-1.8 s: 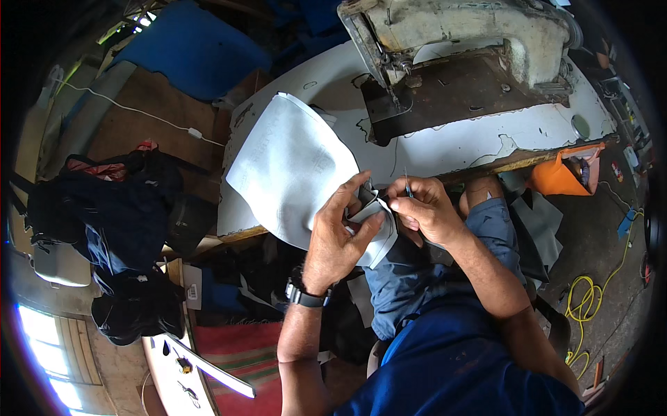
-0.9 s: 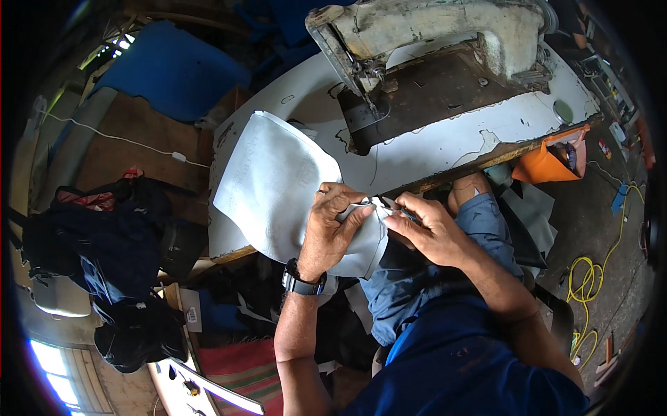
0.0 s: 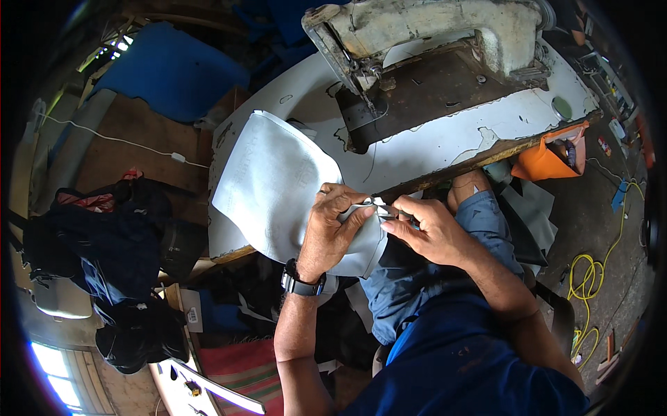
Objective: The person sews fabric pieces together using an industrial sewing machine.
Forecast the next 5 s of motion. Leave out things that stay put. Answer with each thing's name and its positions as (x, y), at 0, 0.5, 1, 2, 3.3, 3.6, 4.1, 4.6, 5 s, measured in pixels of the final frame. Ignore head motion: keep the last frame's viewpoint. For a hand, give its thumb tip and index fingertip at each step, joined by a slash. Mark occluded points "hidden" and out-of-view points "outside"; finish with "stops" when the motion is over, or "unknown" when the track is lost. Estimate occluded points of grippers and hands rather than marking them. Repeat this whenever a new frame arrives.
light grey vinyl fabric piece: (283, 189) (283, 189) (285, 190) (285, 190) (278, 247) (362, 248) (283, 302) (302, 186) (311, 197)
blue thread snips: (399, 214) (397, 217) (395, 218) (440, 160) (513, 107) stops
left hand: (374, 213)/(369, 199) (373, 215)/(370, 200) (373, 217)/(371, 206) (375, 231)/(369, 204) (233, 253)/(223, 248) (286, 270)/(290, 267) (201, 302)/(206, 314) (353, 113)/(330, 113) (354, 99)/(347, 102)
right hand: (386, 226)/(392, 218) (383, 224)/(380, 220) (381, 225)/(375, 228) (433, 166)/(437, 164) (329, 236)/(328, 221) (370, 182)/(383, 198) (286, 341)/(284, 337) (337, 248)/(334, 259) (414, 209)/(402, 195)

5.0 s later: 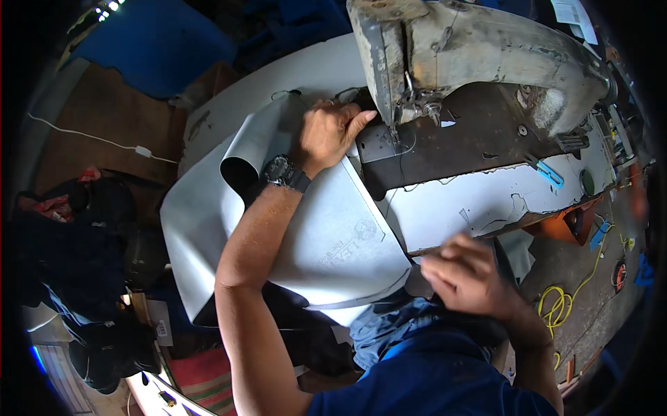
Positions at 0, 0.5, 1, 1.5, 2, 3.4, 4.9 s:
light grey vinyl fabric piece: (302, 229) (310, 186) (289, 153) (285, 163) (286, 164) (288, 154) (297, 144)
left hand: (373, 116)/(361, 115) (387, 87)/(383, 81) (376, 134)/(379, 121) (375, 155)/(380, 145) (379, 164)/(405, 147) (382, 147)/(381, 125) (390, 134)/(400, 121)
right hand: (426, 273)/(419, 261) (397, 245)/(394, 208) (403, 214)/(403, 190) (404, 136)/(408, 133) (424, 188)/(431, 187) (402, 230)/(406, 189) (422, 212)/(418, 198)

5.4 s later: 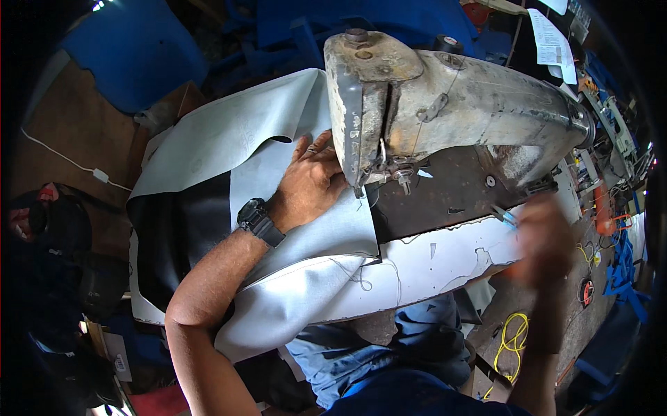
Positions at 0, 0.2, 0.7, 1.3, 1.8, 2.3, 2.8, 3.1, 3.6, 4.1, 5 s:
light grey vinyl fabric piece: (250, 189) (251, 185) (251, 188) (246, 185) (235, 190) (257, 225) (241, 216) stops
left hand: (349, 182)/(361, 169) (352, 181)/(366, 167) (351, 181)/(363, 167) (344, 177)/(357, 164) (321, 189)/(324, 171) (239, 331)/(209, 306) (287, 249)/(293, 238) (348, 251)/(351, 240) (341, 249)/(344, 240) (346, 251)/(352, 243) (343, 241)/(350, 223)
right hand: (520, 221)/(525, 214) (588, 93)/(588, 99) (566, 88)/(562, 94) (583, 105)/(574, 102) (578, 150)/(571, 143) (386, 232)/(370, 227) (379, 233)/(366, 228) (376, 234)/(365, 226) (373, 237)/(366, 230) (382, 244)/(373, 238) (380, 246)/(374, 242)

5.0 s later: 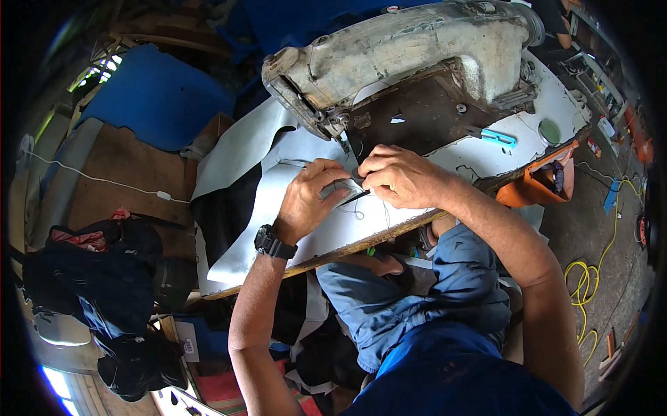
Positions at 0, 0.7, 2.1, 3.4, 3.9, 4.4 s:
left hand: (344, 192)/(345, 176) (343, 189)/(343, 180) (343, 188)/(343, 182) (345, 197)/(349, 189) stops

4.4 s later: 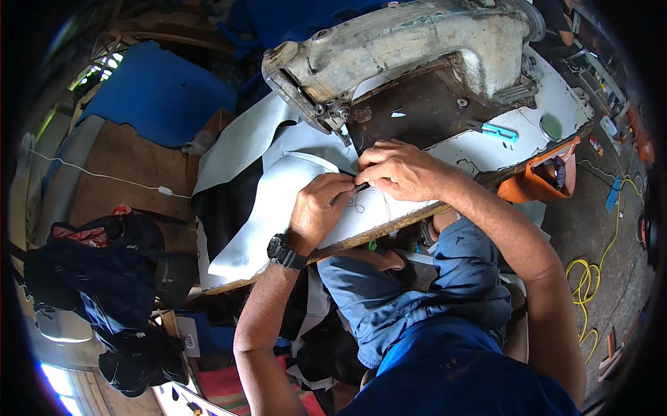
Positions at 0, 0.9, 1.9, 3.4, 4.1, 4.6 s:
left hand: (349, 193)/(351, 184) (352, 184)/(351, 178) (356, 188)/(358, 182) (357, 188)/(355, 176) (350, 201)/(359, 185) (344, 206)/(361, 186)
right hand: (375, 182)/(361, 182) (374, 178)/(369, 174) (386, 202)/(374, 195) (369, 179)/(368, 173) (371, 178)/(369, 173) (390, 189)/(373, 180)

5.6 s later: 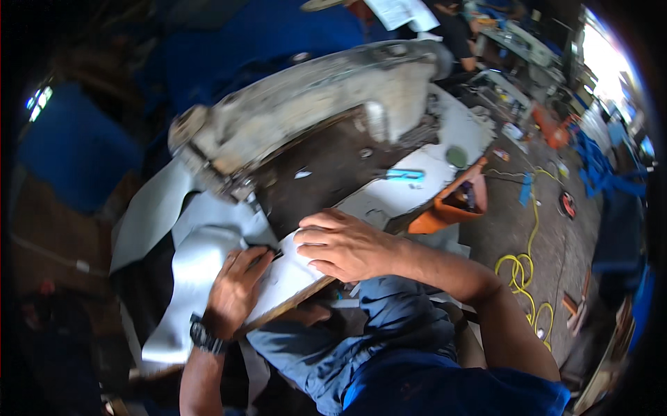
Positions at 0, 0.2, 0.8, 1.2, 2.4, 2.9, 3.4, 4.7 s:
light grey vinyl fabric piece: (193, 250) (191, 254) (182, 258) (181, 255) (179, 248) (178, 243) (177, 241) (174, 235)
left hand: (253, 276)/(269, 255) (249, 278)/(265, 256) (260, 271)/(272, 249) (258, 272)/(272, 250) (256, 261)/(267, 236) (246, 254)/(261, 223) (246, 251)/(257, 221) (245, 214)/(247, 205)
right hand: (318, 262)/(310, 247) (427, 182)/(431, 160) (297, 265)/(281, 239) (300, 274)/(286, 244) (293, 254)/(281, 230) (286, 235)/(279, 217) (283, 230)/(277, 215) (284, 232)/(273, 217)

